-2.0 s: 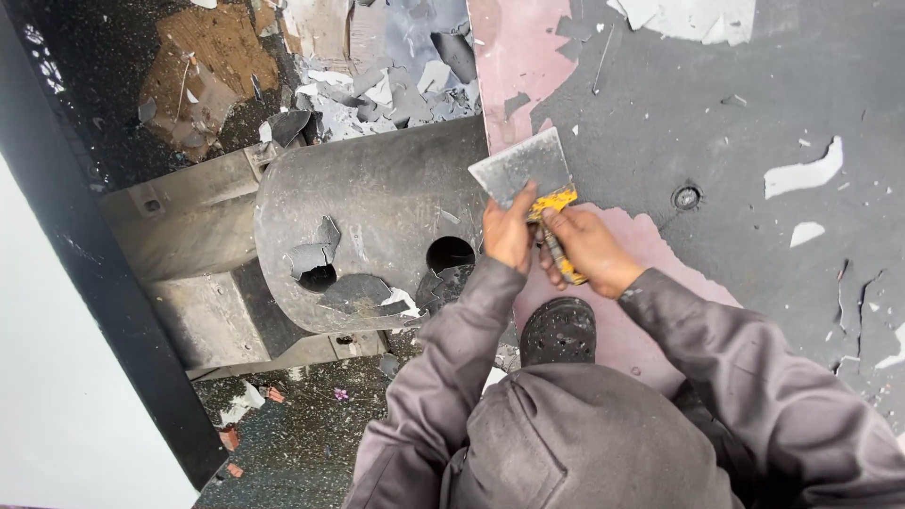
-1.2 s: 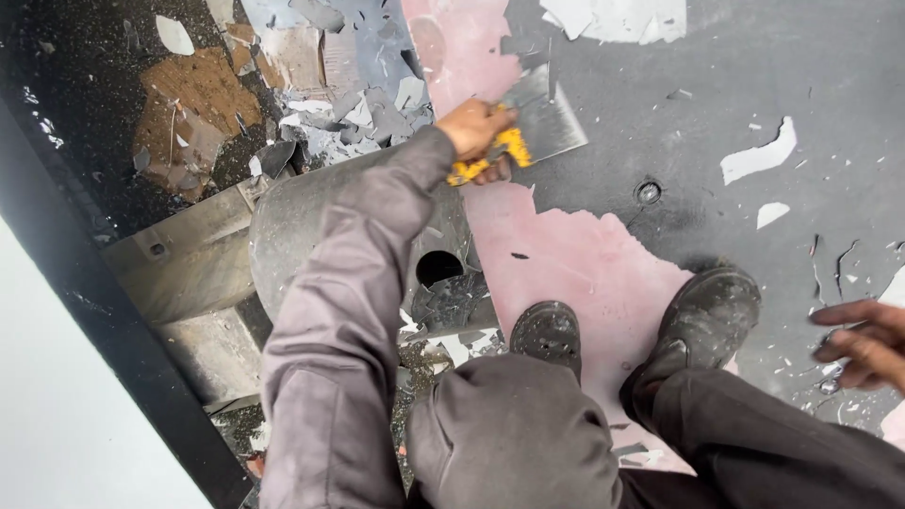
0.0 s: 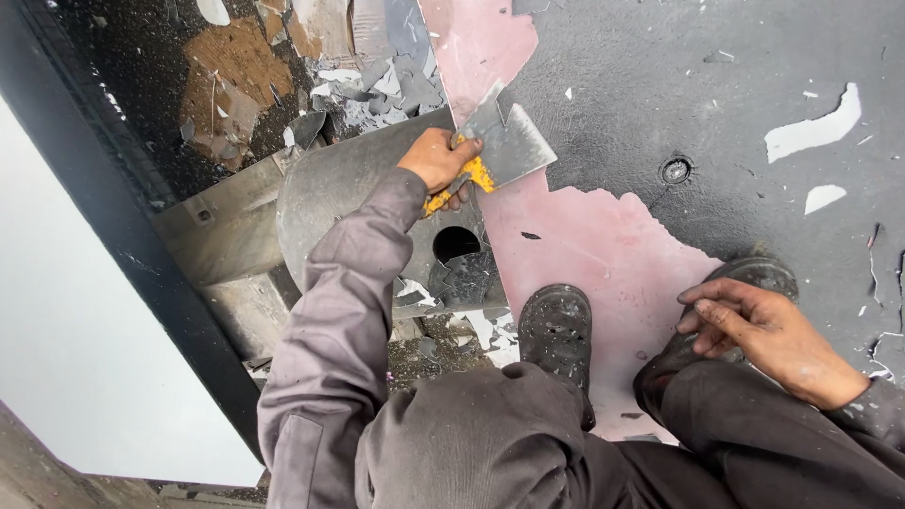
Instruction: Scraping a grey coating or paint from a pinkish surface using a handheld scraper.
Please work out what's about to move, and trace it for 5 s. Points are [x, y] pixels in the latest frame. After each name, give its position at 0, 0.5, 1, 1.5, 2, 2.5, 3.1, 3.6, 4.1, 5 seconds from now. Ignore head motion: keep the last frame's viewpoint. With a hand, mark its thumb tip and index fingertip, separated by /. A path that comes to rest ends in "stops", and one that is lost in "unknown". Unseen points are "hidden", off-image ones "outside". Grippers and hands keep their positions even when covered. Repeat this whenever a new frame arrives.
yellow-handled metal scraper: [488, 160] [658, 201] [548, 257] [558, 220] [584, 263] [579, 228] [657, 214] [539, 228] [543, 192] [554, 146]
large grey sheet of paint: hidden hidden hidden hidden hidden hidden hidden hidden [567, 139] [580, 107]
left hand: [479, 147]/[469, 170] [636, 205]/[640, 198] [535, 245]/[544, 252] [546, 211]/[551, 212] [581, 254]/[586, 258] [575, 211]/[581, 219] [641, 201]/[640, 213] [518, 209]/[527, 217] [525, 169]/[531, 175] [562, 101]/[554, 111]
right hand: [702, 307]/[685, 308] [732, 319]/[709, 313] [621, 282]/[606, 292] [587, 224]/[578, 233] [621, 267]/[612, 282] [605, 245]/[594, 260] [684, 218]/[675, 234] [562, 227]/[561, 245] [565, 192]/[562, 210] [593, 138]/[597, 155]

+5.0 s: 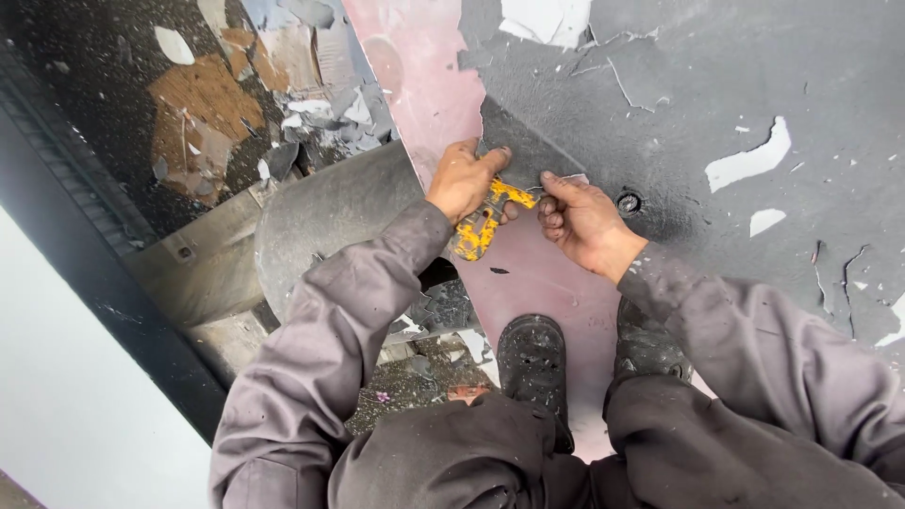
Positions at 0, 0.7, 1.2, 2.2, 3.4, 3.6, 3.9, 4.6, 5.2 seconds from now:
yellow-handled metal scraper: [509, 188] [317, 259] [543, 298] [568, 261] [579, 286] [585, 276] [627, 224] [583, 276] [584, 253]
large grey sheet of paint: [532, 147] [502, 104] stops
left hand: [511, 148]/[506, 153] [309, 232]/[299, 226] [537, 280]/[539, 280] [583, 244]/[580, 235] [559, 262]/[561, 255] [569, 251]/[567, 244] [613, 194]/[613, 196] [562, 269]/[564, 263] [559, 240]/[567, 240]
right hand: [548, 174]/[553, 190] [558, 291]/[556, 297] [558, 319]/[542, 322] [611, 332]/[603, 342] [592, 309]/[588, 330] [598, 298]/[595, 319] [636, 246]/[626, 268] [596, 299]/[585, 320] [598, 271]/[591, 292]

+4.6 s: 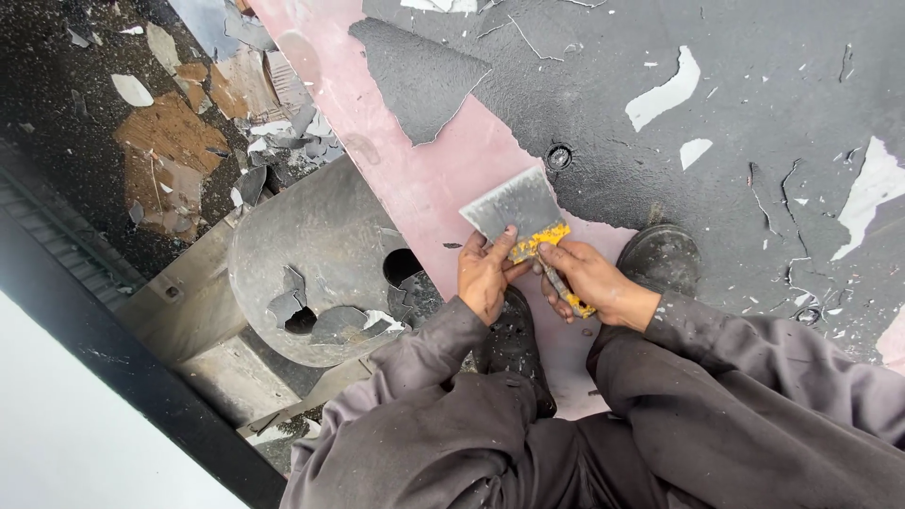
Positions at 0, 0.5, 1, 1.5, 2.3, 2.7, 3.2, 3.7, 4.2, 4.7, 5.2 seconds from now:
yellow-handled metal scraper: [530, 233] [527, 210] [596, 91] outside outside [373, 191] [413, 152] [357, 7] [390, 24] [353, 96] outside
left hand: [509, 230]/[513, 226] [502, 202]/[512, 202] [422, 297]/[440, 288] [397, 344]/[412, 329] [413, 339]/[427, 332] [429, 320]/[444, 315] [458, 284]/[471, 276] [433, 309]/[446, 302] [441, 308]/[454, 299] [446, 301]/[456, 295] [429, 287]/[443, 278]
right hand: [545, 252]/[539, 276] [540, 224]/[538, 246] unknown

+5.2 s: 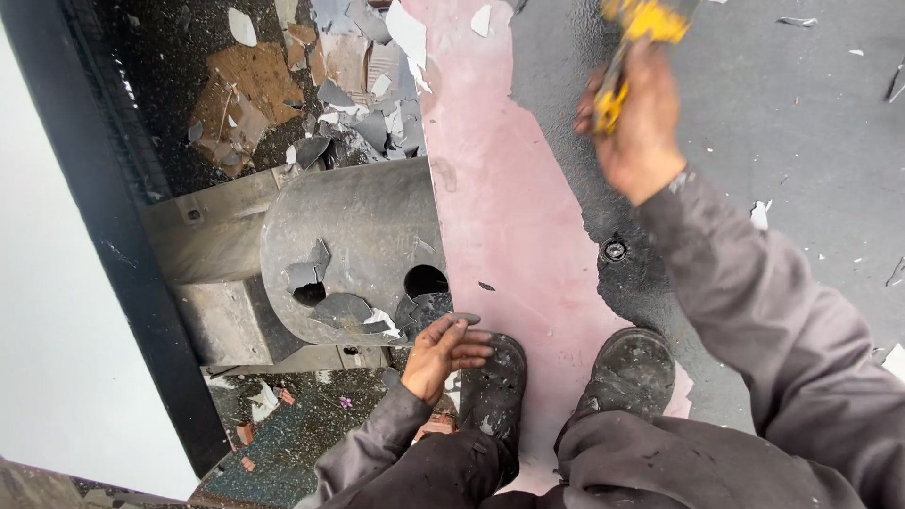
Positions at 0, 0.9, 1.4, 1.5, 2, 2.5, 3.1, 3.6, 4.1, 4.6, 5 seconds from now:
yellow-handled metal scraper: [643, 25] [458, 66] [418, 16] outside [494, 11] [594, 26] outside outside outside outside outside
left hand: [461, 322]/[475, 319] [438, 59]/[443, 105] [423, 5]/[377, 35] outside/[402, 18] outside/[464, 23] [605, 3]/[538, 42] outside outside outside outside outside
right hand: [625, 55]/[610, 62] [632, 245]/[620, 235] [635, 273]/[631, 264] [626, 276]/[621, 270] [598, 277]/[594, 273] [672, 308]/[665, 294] [610, 320]/[612, 306] [599, 322]/[604, 304] [586, 322]/[591, 305] [595, 331]/[600, 315] [599, 319]/[598, 312]

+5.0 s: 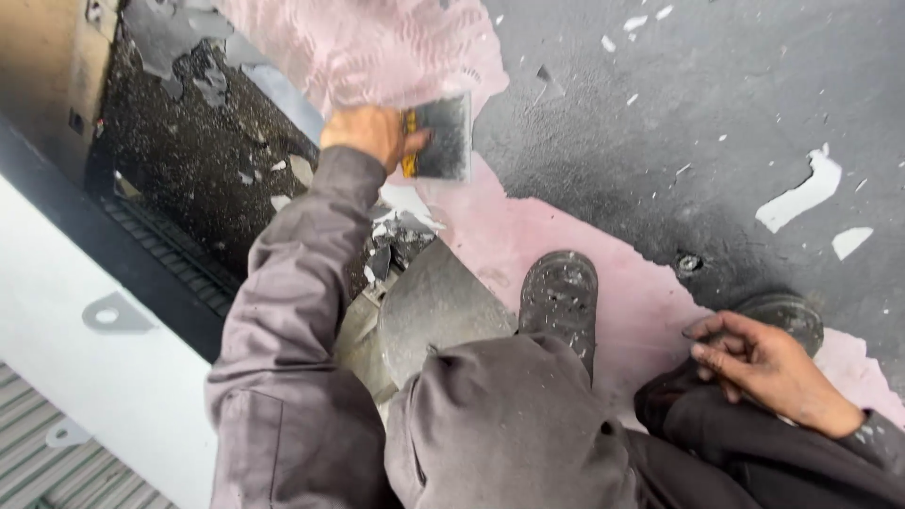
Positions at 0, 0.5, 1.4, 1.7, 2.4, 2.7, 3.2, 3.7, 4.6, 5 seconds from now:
yellow-handled metal scraper: [419, 140] [570, 169] [494, 223] [622, 112] [519, 194] [504, 207] [520, 189] [498, 197] [471, 172] [548, 171]
left hand: [429, 144]/[377, 153] [562, 158]/[514, 163] [489, 228]/[485, 248] [574, 138]/[572, 180] [509, 211]/[518, 234] [504, 202]/[508, 226] [513, 207]/[517, 233] [493, 207]/[516, 214] [469, 179]/[488, 193] [536, 186]/[560, 200]
right hand: [698, 356]/[695, 342] [703, 361]/[698, 344] [679, 344]/[675, 337] [678, 318]/[672, 310] [707, 328]/[692, 321] [702, 331]/[689, 326] [696, 333]/[683, 329] [706, 325]/[688, 318] [715, 321]/[698, 313] [821, 271]/[816, 249]

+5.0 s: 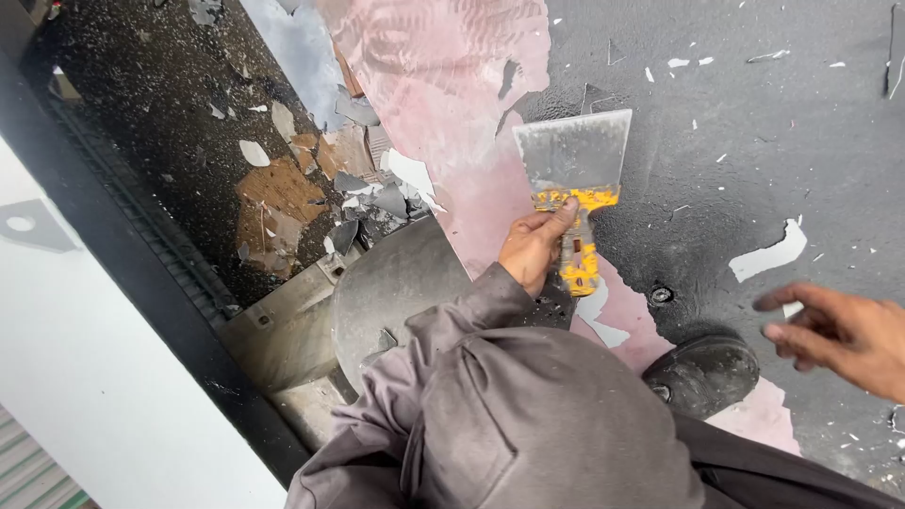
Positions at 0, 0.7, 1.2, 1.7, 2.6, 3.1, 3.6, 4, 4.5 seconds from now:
yellow-handled metal scraper: [575, 189] [532, 190] [521, 159] [525, 166] [520, 221] [542, 187] [517, 203] [536, 215] [495, 238]
left hand: [562, 201]/[578, 219] [497, 169]/[507, 176] [496, 125]/[505, 138] [510, 122]/[504, 139] [516, 175]/[519, 180] [527, 148]/[523, 148] [507, 164]/[503, 175] [525, 184]/[529, 189] [495, 215]/[498, 208]
right hand: [787, 332]/[783, 313] [529, 176]/[544, 170] [523, 145]/[543, 139] [528, 150]/[548, 142] [536, 205]/[547, 194] [566, 161]/[566, 156] [534, 172]/[525, 178] [549, 195]/[549, 197] [512, 238]/[498, 246]

